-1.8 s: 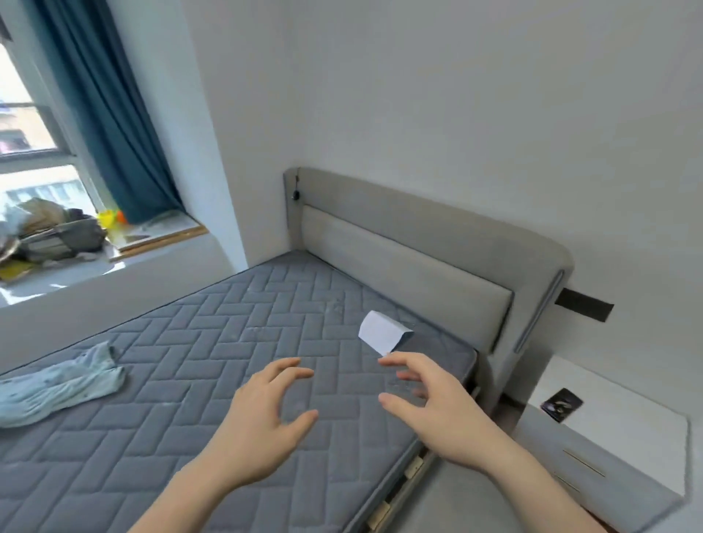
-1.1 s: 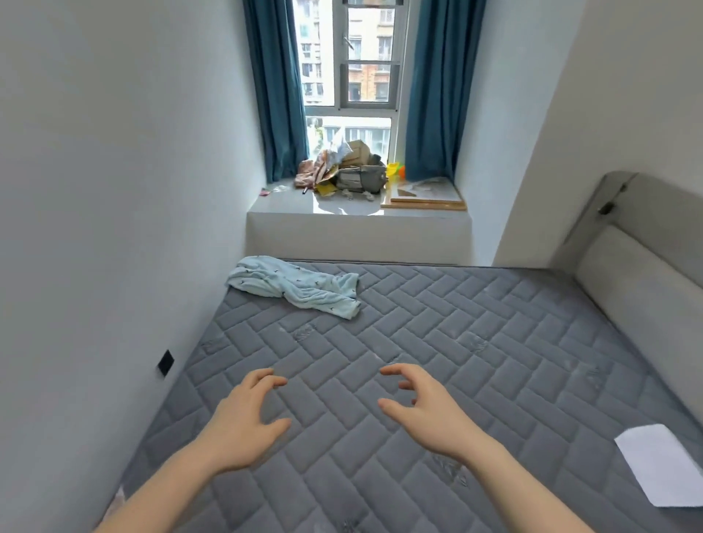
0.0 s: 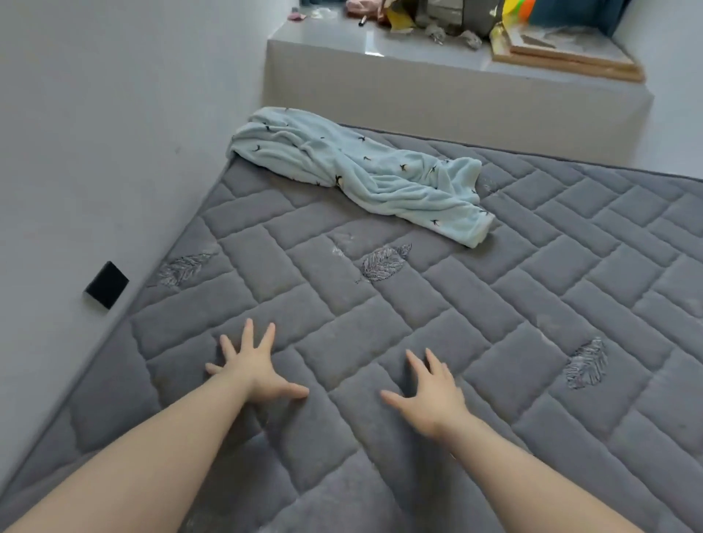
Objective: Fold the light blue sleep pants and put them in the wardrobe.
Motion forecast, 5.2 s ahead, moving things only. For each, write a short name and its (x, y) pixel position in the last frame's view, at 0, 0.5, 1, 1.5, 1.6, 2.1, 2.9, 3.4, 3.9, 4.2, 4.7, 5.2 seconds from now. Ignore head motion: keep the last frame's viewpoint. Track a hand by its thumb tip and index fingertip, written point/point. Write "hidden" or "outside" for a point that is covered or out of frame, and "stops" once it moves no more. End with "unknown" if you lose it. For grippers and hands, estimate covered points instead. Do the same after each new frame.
light blue sleep pants: (357, 174) (357, 174) (361, 175) (356, 177) (353, 190) (299, 251) hidden hidden hidden hidden hidden hidden
left hand: (314, 393)/(271, 319) (326, 360)/(261, 298) (325, 360)/(264, 299) (329, 365)/(266, 297) (330, 366)/(267, 295) outside/(269, 482) unknown
right hand: (381, 389)/(410, 346) (364, 323)/(389, 289) (416, 237)/(461, 215) (435, 275)/(438, 280) (427, 307)/(429, 311) outside unknown

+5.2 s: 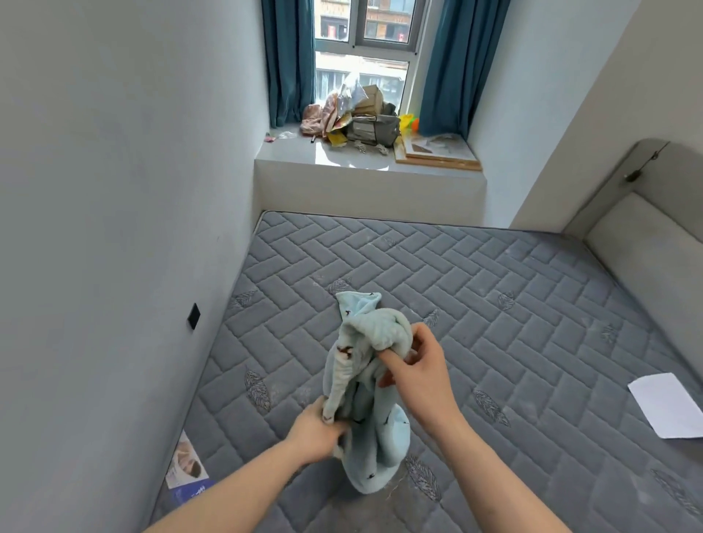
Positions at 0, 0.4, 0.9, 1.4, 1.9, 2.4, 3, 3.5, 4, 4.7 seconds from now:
light blue sleep pants: (366, 396) (349, 426) (342, 420) (355, 408) (385, 155) (392, 91) (346, 342) (342, 380) (342, 384) (369, 374)
left hand: (351, 430)/(342, 416) (313, 370)/(325, 371) (351, 334)/(359, 326) (271, 348)/(281, 346) (279, 6)/(288, 10) outside (295, 390)/(289, 394) (291, 500)/(296, 492) (308, 492)/(290, 485) (400, 490)/(404, 459)
right hand: (375, 347)/(391, 345) (402, 447)/(422, 422) (354, 449)/(361, 420) (443, 389)/(438, 391) (529, 39)/(518, 21) (536, 36)/(521, 29) (424, 382)/(412, 382) (407, 497)/(395, 495) (386, 495)/(383, 476) (428, 464)/(419, 457)

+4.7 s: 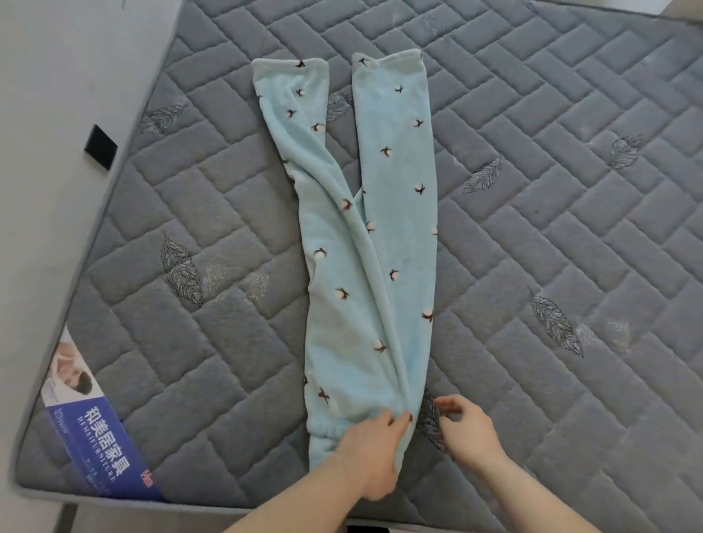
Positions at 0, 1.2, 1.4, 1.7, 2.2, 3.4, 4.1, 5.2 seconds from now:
light blue sleep pants: (362, 269) (371, 220) (371, 220) (365, 187) (367, 163) (383, 157) (382, 153) (384, 229)
left hand: (391, 462)/(405, 409) (301, 221)/(256, 197) (319, 222)/(261, 192) (326, 206)/(252, 184) (330, 194)/(248, 183) (330, 193)/(247, 180) (329, 193)/(247, 182) (319, 223)/(263, 197)
right hand: (445, 421)/(431, 407) (401, 284)/(413, 269) (364, 222)/(383, 206) (387, 184)/(379, 189) (381, 162)/(394, 142) (427, 116)/(423, 127) (399, 74)/(399, 79) (418, 233)/(436, 243)

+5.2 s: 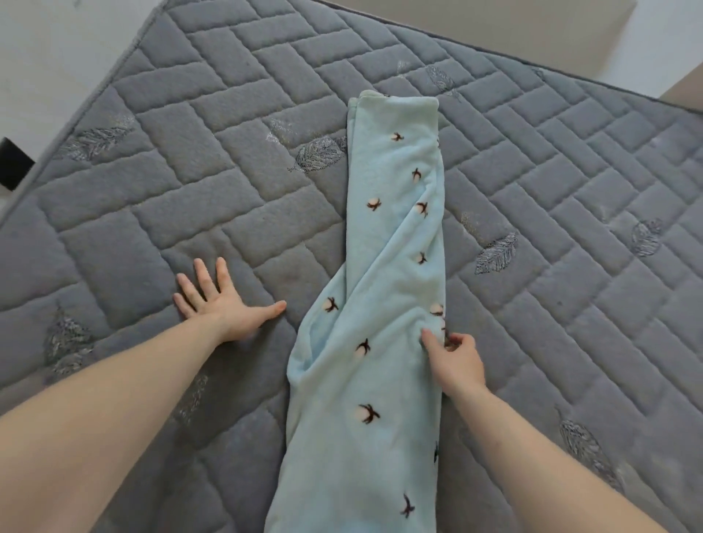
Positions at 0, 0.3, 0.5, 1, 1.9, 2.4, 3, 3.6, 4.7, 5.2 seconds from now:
light blue sleep pants: (379, 324) (374, 369) (372, 393) outside (395, 404) (384, 398) outside (383, 515) (399, 500) (383, 472)
left hand: (289, 304)/(217, 260) (288, 490)/(265, 456) outside outside (319, 427)/(289, 401) (303, 531)/(286, 513) outside (288, 328)/(285, 366) (320, 458)/(298, 435) (369, 485)/(378, 438)
right hand: (422, 329)/(443, 340) (392, 481)/(409, 488) outside outside (446, 465)/(459, 445) outside/(402, 527) outside (505, 369)/(456, 391) (484, 488)/(486, 474) (445, 502)/(470, 477)

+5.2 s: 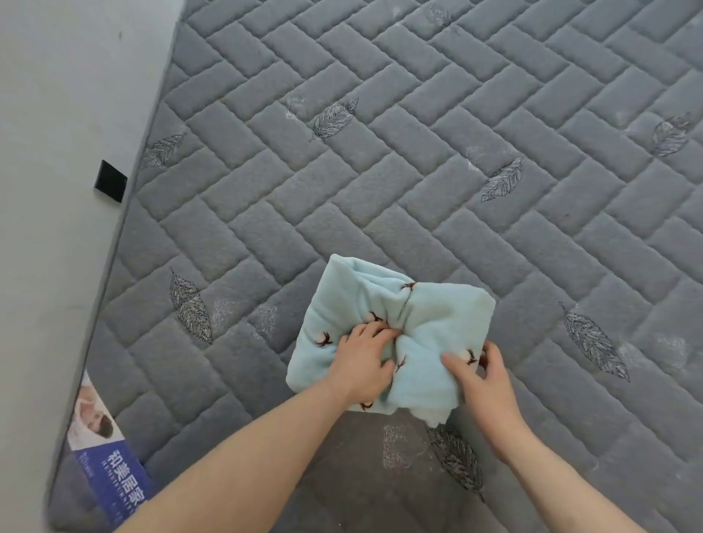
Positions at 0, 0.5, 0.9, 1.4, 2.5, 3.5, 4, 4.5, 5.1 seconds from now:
light blue sleep pants: (393, 335) (339, 329) (330, 325) (338, 329) hidden hidden hidden hidden hidden
left hand: (394, 356)/(399, 330) (293, 321)/(306, 330) (309, 311)/(304, 328) (317, 303)/(298, 300) unknown
right hand: (442, 355)/(460, 339) (334, 343)/(365, 305) (326, 345)/(321, 306) (343, 324)/(371, 306) unknown

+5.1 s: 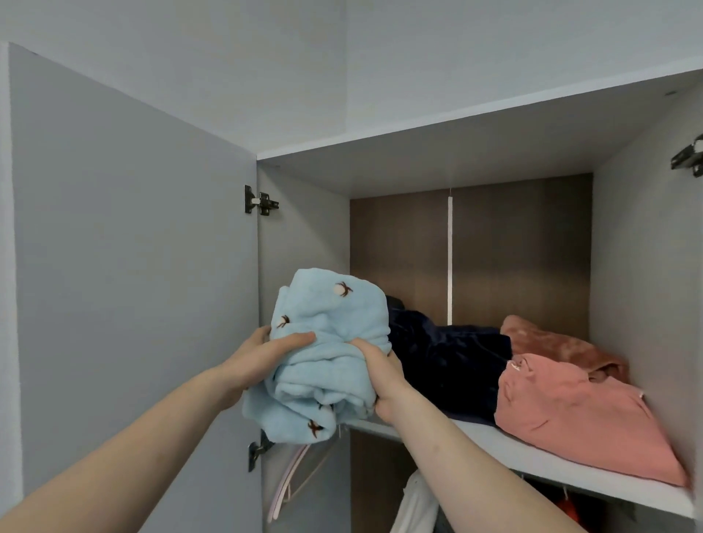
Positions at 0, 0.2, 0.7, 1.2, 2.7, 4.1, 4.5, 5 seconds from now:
light blue sleep pants: (324, 352) (327, 332) (326, 293) (332, 323) stops
left hand: (317, 333)/(290, 328) (316, 314)/(295, 308) (303, 266)/(301, 261) (318, 305)/(311, 311) (355, 336)/(346, 314) (234, 480)/(233, 422) (37, 527)/outside (35, 526)/(25, 510)
right hand: (343, 342)/(349, 341) (342, 322)/(352, 327) (329, 280)/(334, 288) (341, 304)/(354, 323) (391, 337)/(405, 330) (360, 433)/(366, 386) (290, 527)/(296, 462) outside

